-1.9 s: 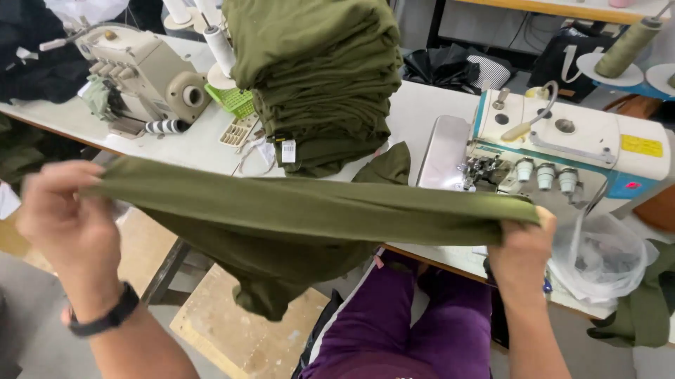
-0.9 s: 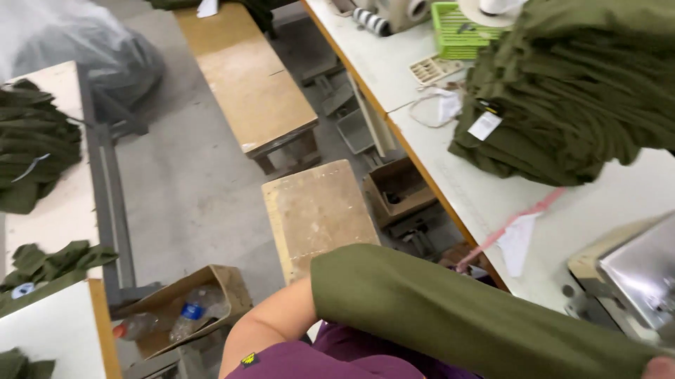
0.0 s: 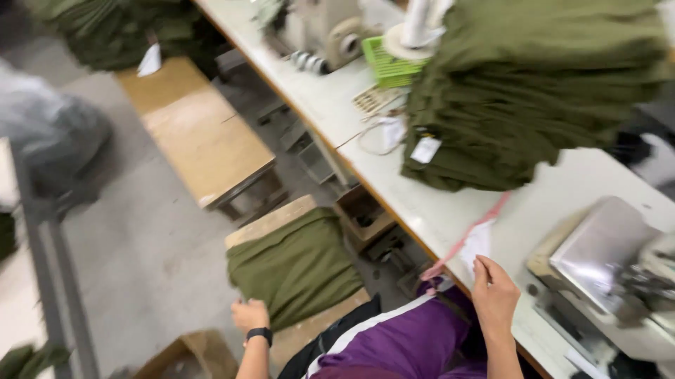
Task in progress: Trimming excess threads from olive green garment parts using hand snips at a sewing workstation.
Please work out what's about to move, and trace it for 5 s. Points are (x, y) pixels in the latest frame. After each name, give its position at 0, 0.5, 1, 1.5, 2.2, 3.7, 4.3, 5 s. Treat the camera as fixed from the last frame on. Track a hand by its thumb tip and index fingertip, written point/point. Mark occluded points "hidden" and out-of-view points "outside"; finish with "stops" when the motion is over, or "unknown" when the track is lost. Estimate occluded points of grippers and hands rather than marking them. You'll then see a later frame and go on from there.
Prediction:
olive green shirt: (295, 268) (339, 267) stops
olive green shirt: (548, 37) (548, 37) outside (563, 39) (585, 220) (458, 377) outside (493, 375)
left hand: (250, 299)/(237, 296) (615, 64)/(638, 12) outside (529, 103)/(568, 27) (627, 181)/outside (440, 291)/(435, 281) (438, 321)/(450, 288) (530, 332)/(562, 346)
right hand: (480, 264)/(478, 258) (511, 285)/(509, 278) (508, 280)/(506, 274) (507, 286)/(506, 279) (508, 298)/(600, 287) outside outside outside

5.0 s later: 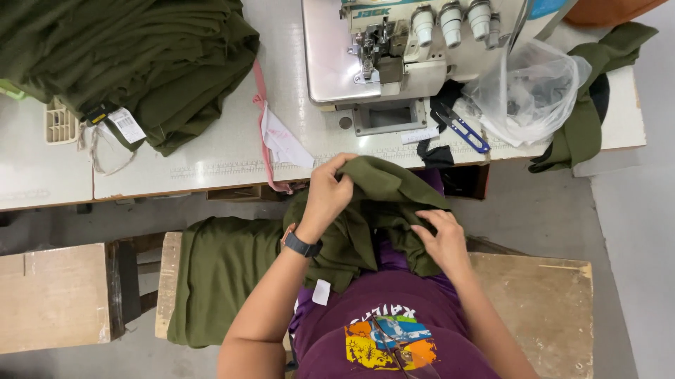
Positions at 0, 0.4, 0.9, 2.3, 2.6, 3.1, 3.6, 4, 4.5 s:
olive green shirt: (374, 216) (373, 207) (364, 204) (387, 215) (386, 215) (366, 217) (388, 222) (387, 226) (322, 222)
olive green fabric band: hidden hidden hidden hidden hidden (522, 253) (503, 297) (523, 321) (523, 321)
left hand: (349, 173)/(370, 160) (342, 148)/(365, 135) (325, 149)/(346, 136) (339, 183)/(359, 172) (340, 189)/(360, 178) (307, 173)/(320, 166) (347, 210)/(365, 212) (359, 211)/(378, 209) (258, 156)/(267, 151)
right hand: (415, 225)/(417, 212) (399, 215)/(400, 193) (468, 234)/(459, 227) (495, 276)/(491, 269) (478, 231)/(465, 209) (560, 273)/(556, 253) (512, 288)/(510, 273) (506, 277)/(474, 242) (429, 248)/(398, 244)

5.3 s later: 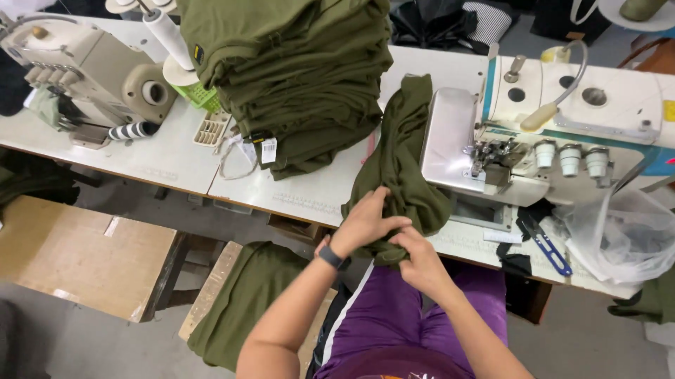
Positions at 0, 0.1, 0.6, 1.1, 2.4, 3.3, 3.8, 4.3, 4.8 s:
olive green shirt: (399, 174) (399, 176) (388, 175) (380, 173) (381, 176) (374, 180) (376, 172) (374, 182) (374, 182)
small olive green cuff: hidden hidden hidden (493, 258) (536, 251) (536, 251) (538, 241) (572, 224) (495, 243)
small olive green cuff: hidden hidden hidden (529, 290) (545, 230) stops
left hand: (410, 226)/(389, 196) (407, 221)/(384, 192) (364, 168)/(366, 169) (398, 204)/(402, 202) (420, 210)/(421, 202) (376, 196)/(377, 202) (413, 201)/(404, 189) (460, 238)/(462, 239) (502, 238)/(504, 234)
right hand: (409, 263)/(386, 246) (400, 269)/(373, 257) (406, 237)/(388, 212) (508, 283)/(497, 261) (445, 227)/(446, 220) (413, 211)/(411, 210) (544, 238)/(547, 242) (591, 214)/(591, 215) (471, 270)/(476, 267)

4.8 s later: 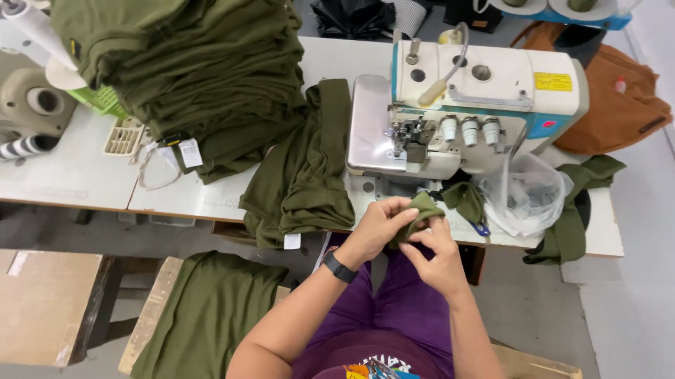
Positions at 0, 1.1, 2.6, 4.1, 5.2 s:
olive green shirt: (304, 174) (304, 174) (304, 174) (304, 174) (300, 161)
small olive green cuff: (419, 216) (370, 252) (358, 249) (336, 249) (335, 225)
left hand: (422, 209)/(425, 206) (366, 255)/(364, 239) (342, 241)/(351, 229) (330, 244)/(333, 238) (324, 200)/(322, 199)
right hand: (400, 244)/(405, 240) (387, 246)/(392, 243) (372, 242)/(365, 242) (344, 239)/(337, 228) (335, 203)/(337, 200)

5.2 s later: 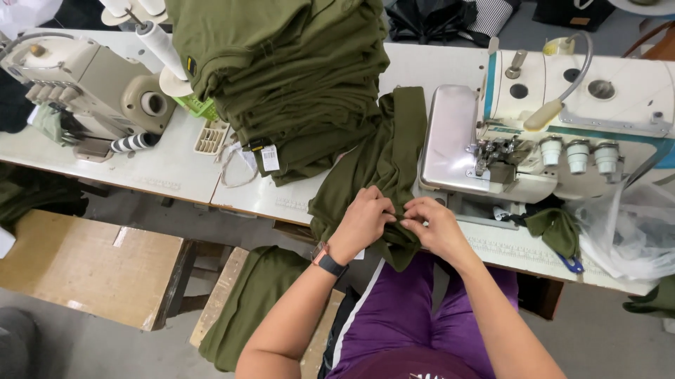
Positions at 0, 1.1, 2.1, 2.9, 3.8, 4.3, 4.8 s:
olive green shirt: (371, 174) (386, 160) (397, 147) (400, 139) (402, 142) (396, 161) (391, 171)
small olive green cuff: (401, 242) (437, 222) (454, 205) (458, 202) (461, 205) (461, 217) (459, 221)
left hand: (392, 215)/(390, 215) (434, 194)/(443, 192) (453, 179)/(463, 183) (456, 186)/(465, 175) (458, 192)/(471, 175) (461, 195)/(471, 187) (458, 201)/(466, 187)
right hand: (404, 221)/(405, 217) (453, 204)/(455, 203) (471, 191)/(472, 193) (475, 195)/(475, 188) (476, 199)/(477, 191) (478, 197)/(479, 197) (479, 202)/(478, 202)

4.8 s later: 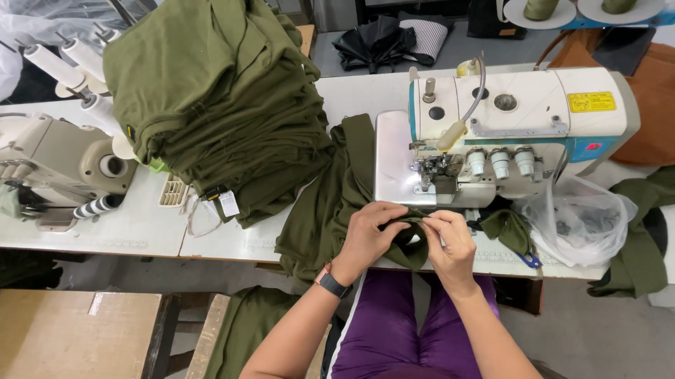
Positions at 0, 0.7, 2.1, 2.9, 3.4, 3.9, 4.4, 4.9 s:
olive green shirt: (332, 205) (335, 193) (330, 209) (336, 217) (339, 208) (346, 201) (341, 201) (340, 200)
small olive green cuff: (409, 241) (416, 214) (414, 233) (383, 259) (413, 225) (412, 210) stops
left hand: (405, 222)/(409, 208) (405, 199)/(419, 180) (408, 216)/(414, 208) (365, 248)/(366, 247) (414, 189)/(407, 170) (420, 164)/(412, 148) (410, 200)/(422, 197) (406, 191)/(421, 190)
right hand: (425, 220)/(424, 220) (437, 203)/(431, 205) (422, 212)/(426, 216) (397, 240)/(395, 239) (429, 219)/(433, 218) (427, 195)/(434, 197) (426, 202)/(432, 201) (427, 196)/(432, 197)

